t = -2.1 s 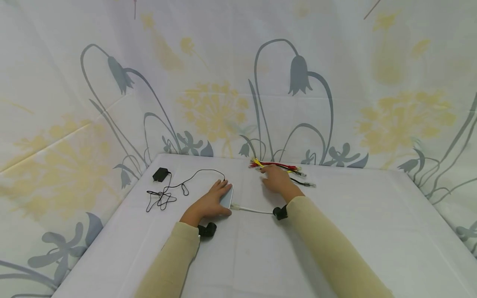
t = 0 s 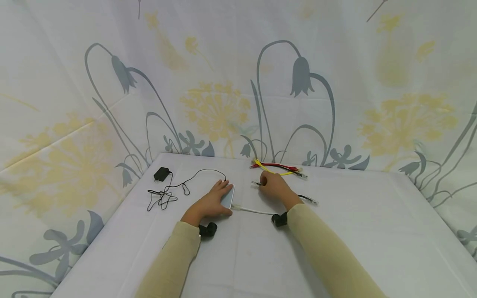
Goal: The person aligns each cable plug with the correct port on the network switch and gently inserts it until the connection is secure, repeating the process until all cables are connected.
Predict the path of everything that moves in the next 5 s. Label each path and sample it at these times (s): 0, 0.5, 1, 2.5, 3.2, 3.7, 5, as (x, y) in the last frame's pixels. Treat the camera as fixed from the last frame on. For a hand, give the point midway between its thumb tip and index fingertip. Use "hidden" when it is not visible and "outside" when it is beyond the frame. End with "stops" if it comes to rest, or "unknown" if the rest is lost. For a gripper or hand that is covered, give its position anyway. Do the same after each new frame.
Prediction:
black ethernet cable: (292, 193) (290, 195) (289, 196) (285, 202) (281, 204) (276, 206) (273, 207)
right hand: (263, 185) (260, 188) (258, 188) (250, 197) (246, 199) (243, 201) (242, 202)

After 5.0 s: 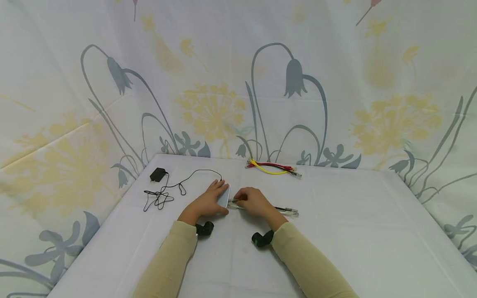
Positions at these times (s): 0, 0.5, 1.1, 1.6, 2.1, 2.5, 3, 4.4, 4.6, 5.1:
right hand: (238, 201) (238, 201) (238, 201) (238, 201) (237, 200) (238, 200) (237, 201) (242, 189) (245, 184) (253, 176)

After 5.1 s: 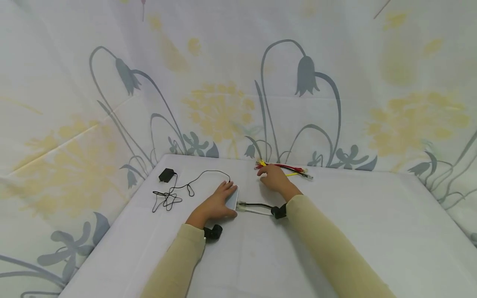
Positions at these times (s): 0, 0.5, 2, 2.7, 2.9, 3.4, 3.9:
right hand: (261, 177) (263, 172) (267, 170) (270, 161) (268, 162) (265, 164) (261, 166)

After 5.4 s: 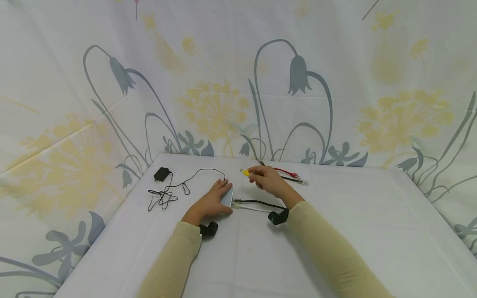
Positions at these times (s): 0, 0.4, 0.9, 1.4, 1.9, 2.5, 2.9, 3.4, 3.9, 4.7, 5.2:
yellow ethernet cable: (265, 184) (264, 190) (264, 194) (264, 196) stops
right hand: (250, 174) (247, 182) (246, 188) (245, 192) (244, 196) stops

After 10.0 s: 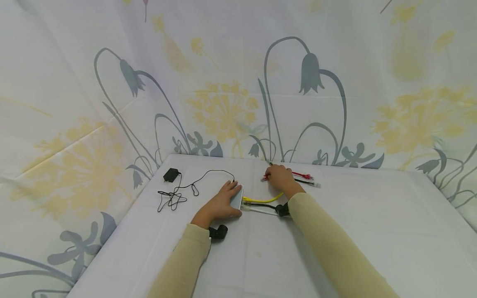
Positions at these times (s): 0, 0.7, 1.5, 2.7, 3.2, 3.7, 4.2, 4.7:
red ethernet cable: (288, 172) (287, 169) (281, 169) (270, 179) (272, 185) (274, 192) (274, 194) (274, 196)
right hand: (268, 176) (268, 174) (263, 175) (252, 184) (253, 188) (254, 191) (254, 194) (253, 195)

